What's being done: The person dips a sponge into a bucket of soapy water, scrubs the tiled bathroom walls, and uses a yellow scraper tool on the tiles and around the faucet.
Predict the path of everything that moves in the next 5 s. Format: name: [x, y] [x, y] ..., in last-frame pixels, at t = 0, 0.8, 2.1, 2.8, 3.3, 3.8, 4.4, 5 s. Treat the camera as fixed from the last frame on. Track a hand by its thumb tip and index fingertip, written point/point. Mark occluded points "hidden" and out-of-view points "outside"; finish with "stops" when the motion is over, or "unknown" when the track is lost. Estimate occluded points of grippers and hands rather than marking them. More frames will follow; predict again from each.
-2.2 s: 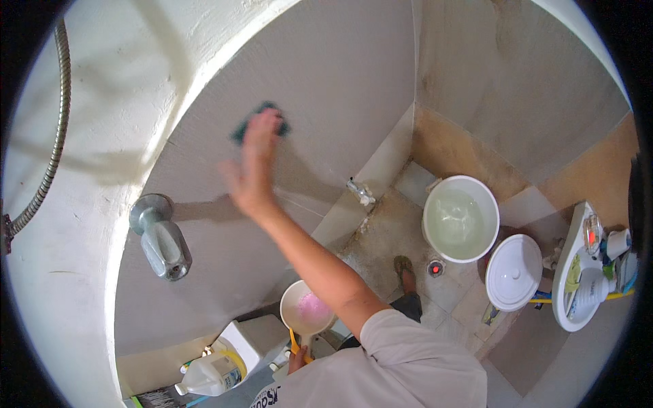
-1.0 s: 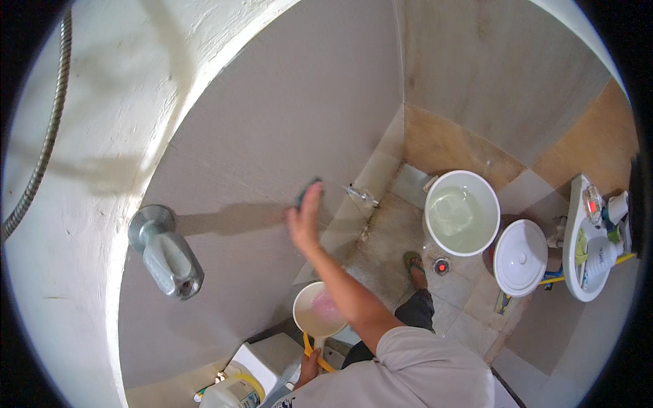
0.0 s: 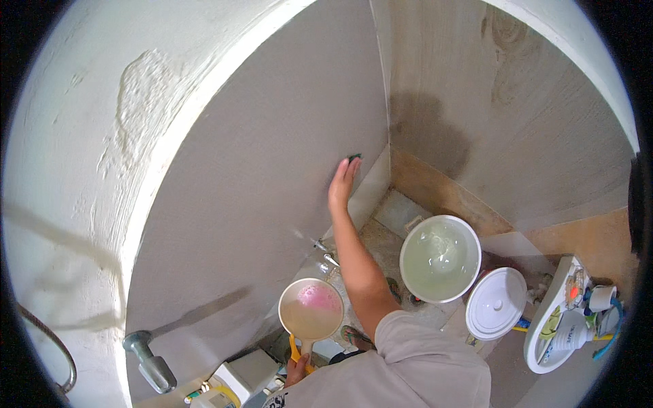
dark green scouring sponge: [353, 159] [325, 33] [298, 181] [331, 135] [346, 124] [344, 125] [350, 122] [331, 117]
cream plastic water dipper: [311, 309] [320, 304] [294, 329] [301, 308] [308, 302] [313, 303] stops
yellow angled scraper brush: [298, 355] [304, 347] [286, 369] [291, 351] [297, 348] [303, 349] stops
left hand: [305, 356]/[305, 353] [315, 348]/[313, 345] [294, 369]/[295, 367] [299, 351]/[299, 350] [304, 348]/[304, 346] [310, 349]/[309, 347] [310, 347]/[311, 346] [314, 347]/[315, 347]
right hand: [334, 157]/[355, 152] [302, 65]/[334, 32] [284, 195]/[306, 175] [335, 147]/[340, 123] [344, 142]/[344, 117] [342, 146]/[342, 120] [346, 137]/[348, 113] [331, 141]/[328, 109]

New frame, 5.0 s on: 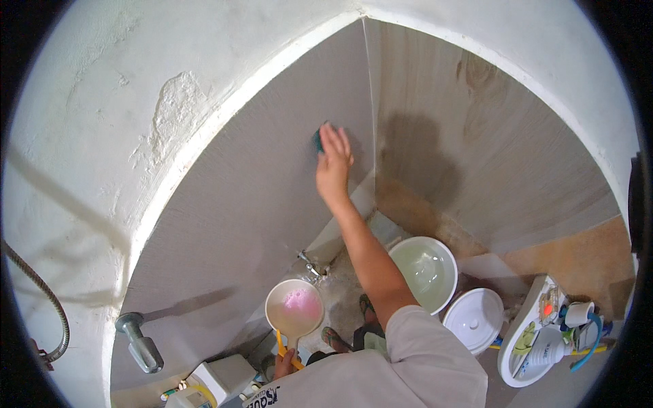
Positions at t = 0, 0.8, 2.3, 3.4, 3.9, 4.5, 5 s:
dark green scouring sponge: [321, 138] [353, 67] [192, 267] [233, 314] [247, 312] [234, 296] [221, 320]
cream plastic water dipper: [295, 308] [293, 307] [267, 372] [291, 335] [291, 322] [303, 317] [304, 318]
yellow angled scraper brush: [284, 351] [287, 351] [283, 401] [307, 355] [304, 339] [312, 334] [314, 333]
left hand: [290, 349]/[291, 349] [294, 349]/[295, 350] [282, 399]/[290, 400] [307, 355]/[310, 354] [304, 339]/[308, 339] [313, 333]/[316, 333] [314, 332]/[318, 332]
right hand: [319, 159]/[319, 131] [324, 93]/[342, 69] [203, 286]/[190, 271] [247, 321]/[234, 314] [257, 316]/[240, 312] [243, 302]/[232, 299] [192, 323]/[177, 323]

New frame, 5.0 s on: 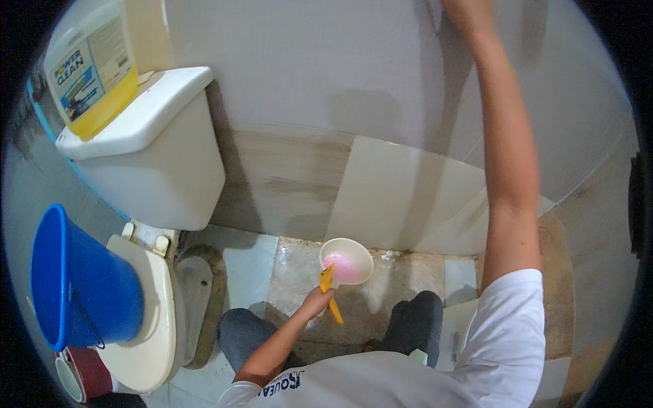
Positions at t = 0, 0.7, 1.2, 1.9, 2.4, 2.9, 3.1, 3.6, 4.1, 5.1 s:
dark green scouring sponge: [406, 65] [262, 78] [229, 62] outside hidden hidden outside hidden hidden [529, 136]
cream plastic water dipper: [346, 261] [345, 268] [332, 261] [335, 261] [331, 259] [324, 260] [330, 264] [333, 266] [335, 267] [342, 271]
yellow angled scraper brush: [330, 291] [321, 293] [312, 289] [314, 287] [311, 284] [302, 283] [306, 285] [306, 287] [307, 290] [316, 294]
left hand: [334, 289]/[332, 295] [329, 293]/[327, 299] [320, 288]/[318, 293] [317, 288]/[314, 295] [315, 282]/[314, 288] [311, 284]/[309, 291] [313, 285]/[311, 293] [315, 287]/[313, 296] [315, 290]/[313, 295] [323, 295]/[320, 301]
right hand: outside [299, 88]/[277, 57] [259, 89]/[243, 63] outside unknown

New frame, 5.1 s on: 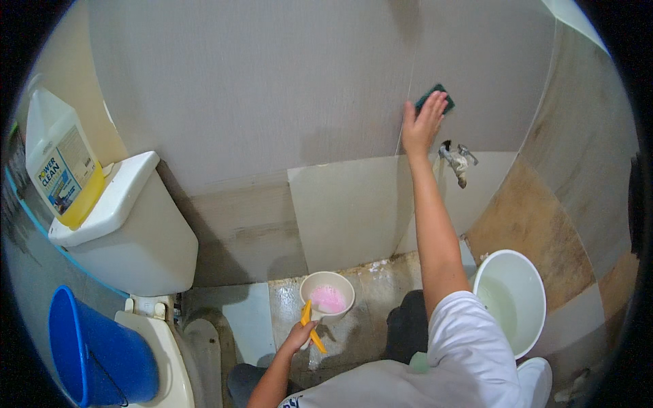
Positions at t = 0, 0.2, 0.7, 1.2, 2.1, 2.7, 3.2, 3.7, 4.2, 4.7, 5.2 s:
dark green scouring sponge: [435, 101] [297, 120] [335, 132] [342, 180] [312, 310] [325, 325] stops
cream plastic water dipper: [326, 295] [324, 300] [321, 307] [320, 311] stops
yellow angled scraper brush: [309, 323] [308, 328] [303, 336] [298, 340] [287, 307] [381, 179] [390, 174] [387, 207] [387, 189] [362, 117] [359, 86]
left hand: [316, 322]/[315, 328] [313, 325]/[313, 333] [308, 334]/[306, 341] [303, 341]/[299, 345] [300, 311]/[289, 305] [323, 309]/[312, 294] [315, 323]/[306, 309] [313, 320]/[305, 308] [311, 324]/[303, 313] [302, 321]/[293, 310] [292, 316]/[285, 309]
right hand: [384, 107]/[418, 89] [292, 161]/[297, 127] [325, 154]/[331, 130] [324, 202]/[341, 172] [314, 301]/[313, 292] [387, 188]/[397, 173] [387, 183]/[398, 175] [384, 203]/[392, 199] [384, 192]/[393, 191] [368, 128]/[366, 106] [361, 115]/[360, 94]

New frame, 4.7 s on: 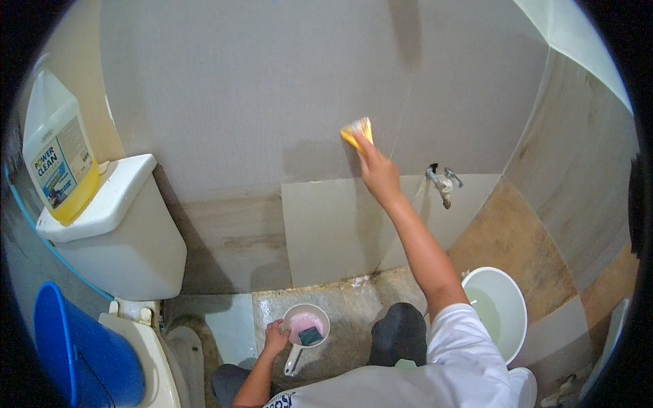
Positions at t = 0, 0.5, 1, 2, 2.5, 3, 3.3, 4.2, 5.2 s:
yellow angled scraper brush: [359, 137] [360, 107] [334, 149] [380, 212] [342, 230] [335, 245] [314, 256] [329, 259] [363, 270]
left hand: [287, 331]/[279, 321] [278, 327]/[270, 320] [281, 327]/[274, 319] [289, 343]/[268, 339] [297, 353]/[289, 358] [284, 367]/[277, 368] [285, 371]/[280, 373] [287, 337]/[279, 326] [280, 356]/[269, 342]
right hand: [365, 148]/[365, 127] [359, 136]/[360, 115] [333, 165]/[337, 144] [374, 207]/[388, 202] [353, 221]/[372, 213] [346, 234]/[357, 228] [329, 245]/[340, 238] [330, 266]/[323, 258] [353, 277]/[354, 274]

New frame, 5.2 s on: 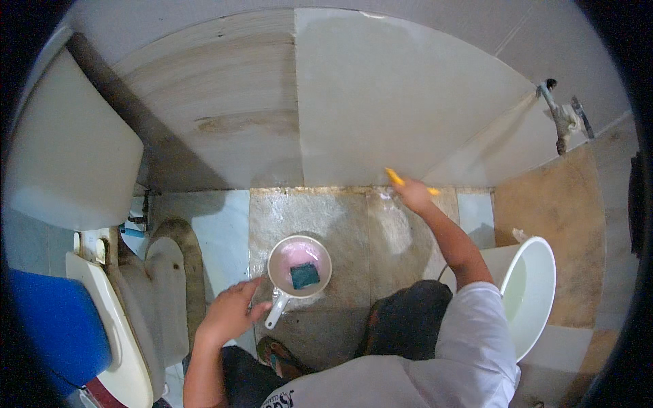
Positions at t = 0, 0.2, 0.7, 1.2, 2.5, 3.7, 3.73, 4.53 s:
dark green scouring sponge: [304, 275] [304, 275] [304, 275] [304, 275] [304, 275] [304, 275] [304, 275] [301, 245]
yellow angled scraper brush: [405, 184] [378, 186] [350, 176] [356, 172] [339, 196] [343, 213] [333, 227] hidden
left hand: [271, 306]/[261, 279] [281, 317]/[271, 290] [289, 321]/[281, 292] [283, 320]/[275, 290] [266, 337]/[251, 306] [270, 342]/[259, 310] [272, 342]/[263, 309] [288, 353]/[277, 320]
right hand: [390, 190]/[392, 186] [367, 190]/[368, 185] [349, 186]/[351, 177] [358, 183]/[354, 178] [329, 202]/[331, 198] [342, 221]/[340, 212] [339, 228]/[335, 217] [313, 242]/[300, 242]

